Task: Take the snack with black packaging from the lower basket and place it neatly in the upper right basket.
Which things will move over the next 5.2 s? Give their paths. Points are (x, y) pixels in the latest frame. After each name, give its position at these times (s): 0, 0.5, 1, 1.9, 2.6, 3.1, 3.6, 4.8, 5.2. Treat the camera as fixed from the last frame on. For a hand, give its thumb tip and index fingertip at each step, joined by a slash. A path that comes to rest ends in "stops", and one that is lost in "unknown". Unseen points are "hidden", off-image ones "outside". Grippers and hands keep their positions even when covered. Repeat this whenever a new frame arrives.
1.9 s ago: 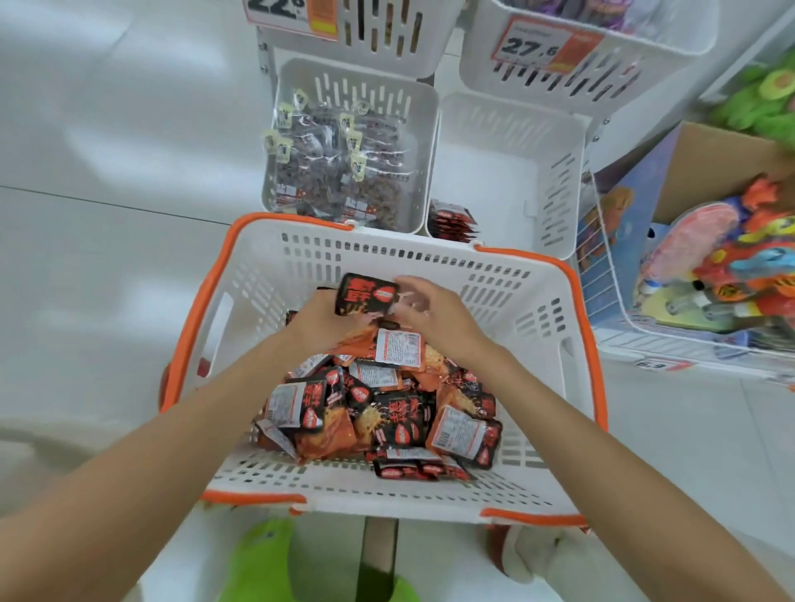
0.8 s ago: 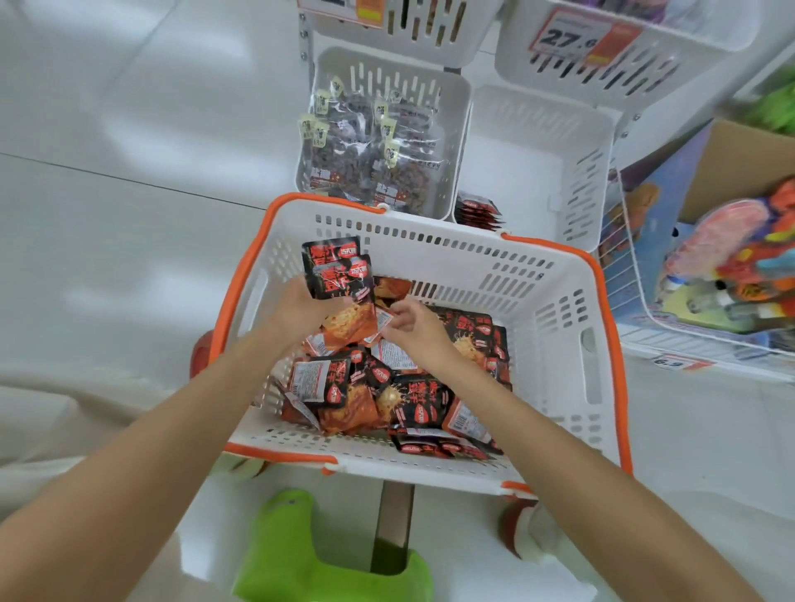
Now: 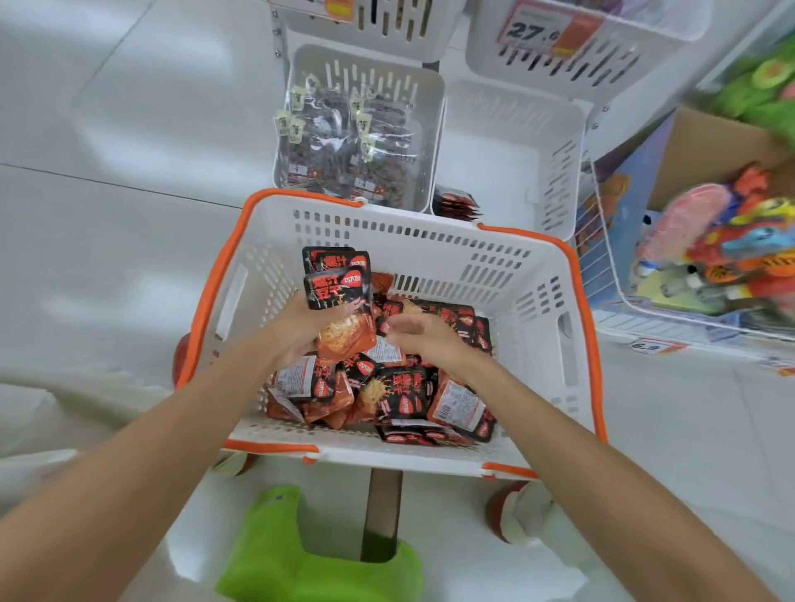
bunch of black and orange snack packets: (339, 304) (308, 301) (389, 271) (487, 156) (455, 182) stops
single black and orange snack packet: hidden hidden hidden hidden (500, 167) (491, 215) (506, 163) (452, 171) (453, 171)
left hand: (360, 311)/(354, 292) (328, 304)/(326, 292) (407, 286)/(390, 267) (485, 188)/(476, 134) (441, 194)/(440, 179) (438, 193)/(436, 171) (438, 191)/(436, 170) (435, 191)/(436, 173) (434, 191)/(436, 176)
right hand: (385, 341)/(386, 324) (409, 323)/(403, 317) (398, 226)/(411, 224) (490, 183)/(499, 165) (439, 190)/(449, 171) (490, 220)/(498, 189) (511, 158)/(513, 147) (444, 174)/(442, 164) (453, 175)/(453, 178)

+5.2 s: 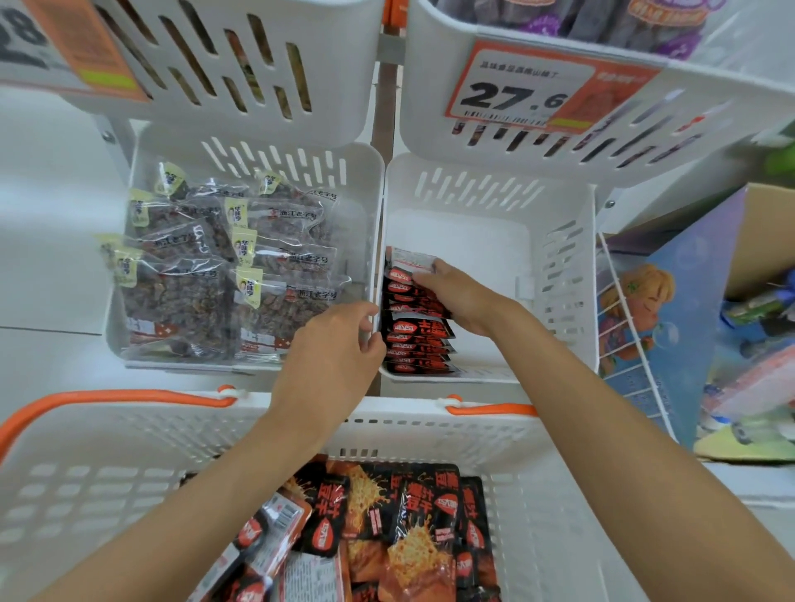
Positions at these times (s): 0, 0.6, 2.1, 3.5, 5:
single black and orange snack packet: (410, 271) (411, 300) (411, 300) hidden hidden
bunch of black and orange snack packets: hidden hidden (294, 565) (439, 398) (417, 252)
left hand: (374, 329)/(377, 300) (325, 481)/(340, 449) outside/(292, 559) (437, 475)/(446, 370) (380, 403)/(392, 331)
right hand: (410, 279)/(412, 276) (403, 535)/(391, 497) outside/(384, 574) (460, 460)/(450, 385) (423, 441)/(421, 419)

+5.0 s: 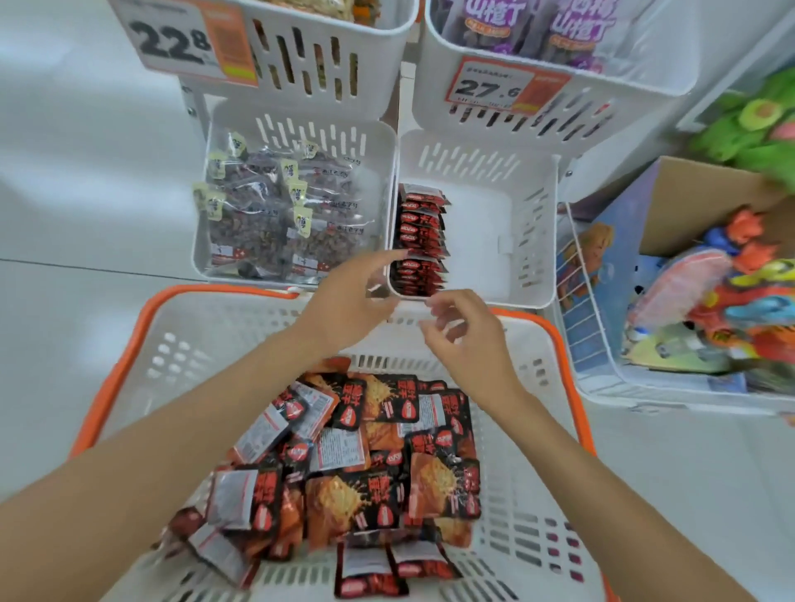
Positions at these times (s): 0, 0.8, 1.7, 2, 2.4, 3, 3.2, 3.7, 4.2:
bunch of black and orange snack packets: hidden (265, 436) (265, 399) (316, 396) (351, 384) (487, 211) (474, 191) (426, 189) (426, 184)
left hand: (397, 298)/(405, 251) (279, 405)/(285, 370) (269, 391)/(271, 382) (305, 360)/(321, 390) (365, 427)/(360, 353) (427, 286)/(408, 221) (431, 288)/(405, 216) unknown
right hand: (425, 322)/(425, 305) (349, 399)/(401, 374) (373, 453)/(366, 446) (326, 380)/(330, 358) (339, 363)/(348, 293) (499, 212)/(494, 203) (487, 200)/(486, 184) (407, 205)/(425, 181) (410, 200)/(427, 184)

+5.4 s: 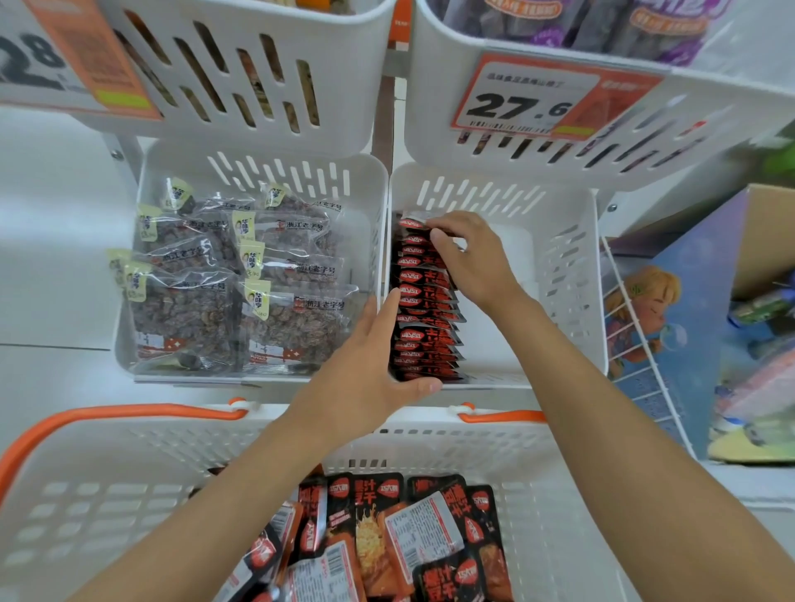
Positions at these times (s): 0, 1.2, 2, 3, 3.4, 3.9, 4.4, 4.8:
bunch of black and orange snack packets: hidden outside (247, 597) outside outside (423, 492) (499, 333) (485, 343)
left hand: (445, 379)/(409, 277) outside/(200, 554) outside/(239, 538) outside/(252, 551) outside/(302, 573) (399, 529)/(419, 409) (427, 377)/(393, 285) (429, 377)/(385, 279)
right hand: (436, 230)/(424, 226) outside/(316, 547) outside (399, 583)/(424, 495) outside/(347, 599) (432, 505)/(427, 399) (515, 350)/(507, 317) (488, 353)/(470, 310)

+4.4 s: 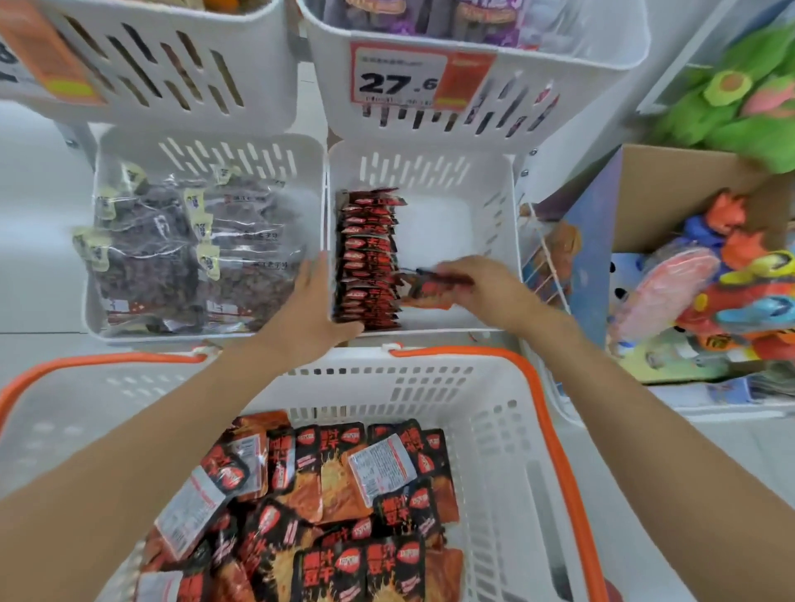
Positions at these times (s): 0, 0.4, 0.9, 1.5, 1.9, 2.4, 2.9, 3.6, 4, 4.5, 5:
bunch of black and orange snack packets: (429, 285) (421, 298) (420, 310) (422, 318) stops
bunch of black and orange snack packets: hidden hidden hidden hidden hidden hidden (291, 564) (246, 531) (187, 520) (264, 500) (419, 283)
left hand: (367, 325)/(334, 250) (368, 325)/(326, 244) (370, 324)/(332, 247) (365, 318)/(339, 262) (264, 437)/(271, 396) (229, 534)/(238, 495) (293, 560)/(294, 494) (263, 557)/(261, 522) (204, 531)/(208, 491) (292, 534)/(283, 457) (386, 350)/(367, 266)
right hand: (445, 300)/(439, 273) (425, 307)/(410, 272) (417, 312)/(415, 300) (421, 300)/(428, 272) (356, 503)/(359, 461) (339, 582)/(358, 521) (313, 533)/(314, 513) (300, 546)/(327, 457) (313, 600)/outside (265, 504)/(294, 382) (436, 302)/(452, 274)

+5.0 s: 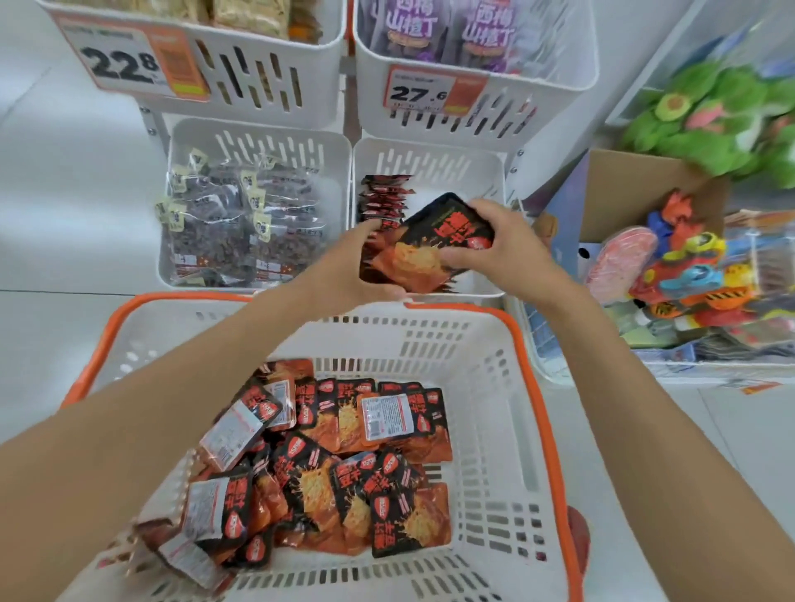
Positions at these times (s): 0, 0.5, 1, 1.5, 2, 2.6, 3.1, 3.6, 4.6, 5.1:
bunch of black and orange snack packets: (429, 243) (432, 267) (422, 266) stops
bunch of black and orange snack packets: hidden hidden hidden hidden (336, 418) (240, 396) (245, 384) (259, 341) (318, 370) (332, 383)
left hand: (402, 295)/(388, 234) (394, 288)/(363, 222) (397, 287)/(367, 219) (371, 298)/(369, 262) (325, 423)/(323, 362) (246, 430)/(242, 410) (254, 412)/(253, 393) (244, 341)/(257, 337) (331, 408)/(325, 346) (347, 390)/(335, 371)
right hand: (441, 256)/(453, 237) (419, 276)/(426, 264) (409, 282)/(416, 251) (405, 314)/(407, 284) (388, 418)/(373, 410) (310, 412)/(352, 394) (374, 386)/(371, 372) (381, 356)/(378, 348) (330, 357)/(350, 383) (354, 363)/(356, 367)

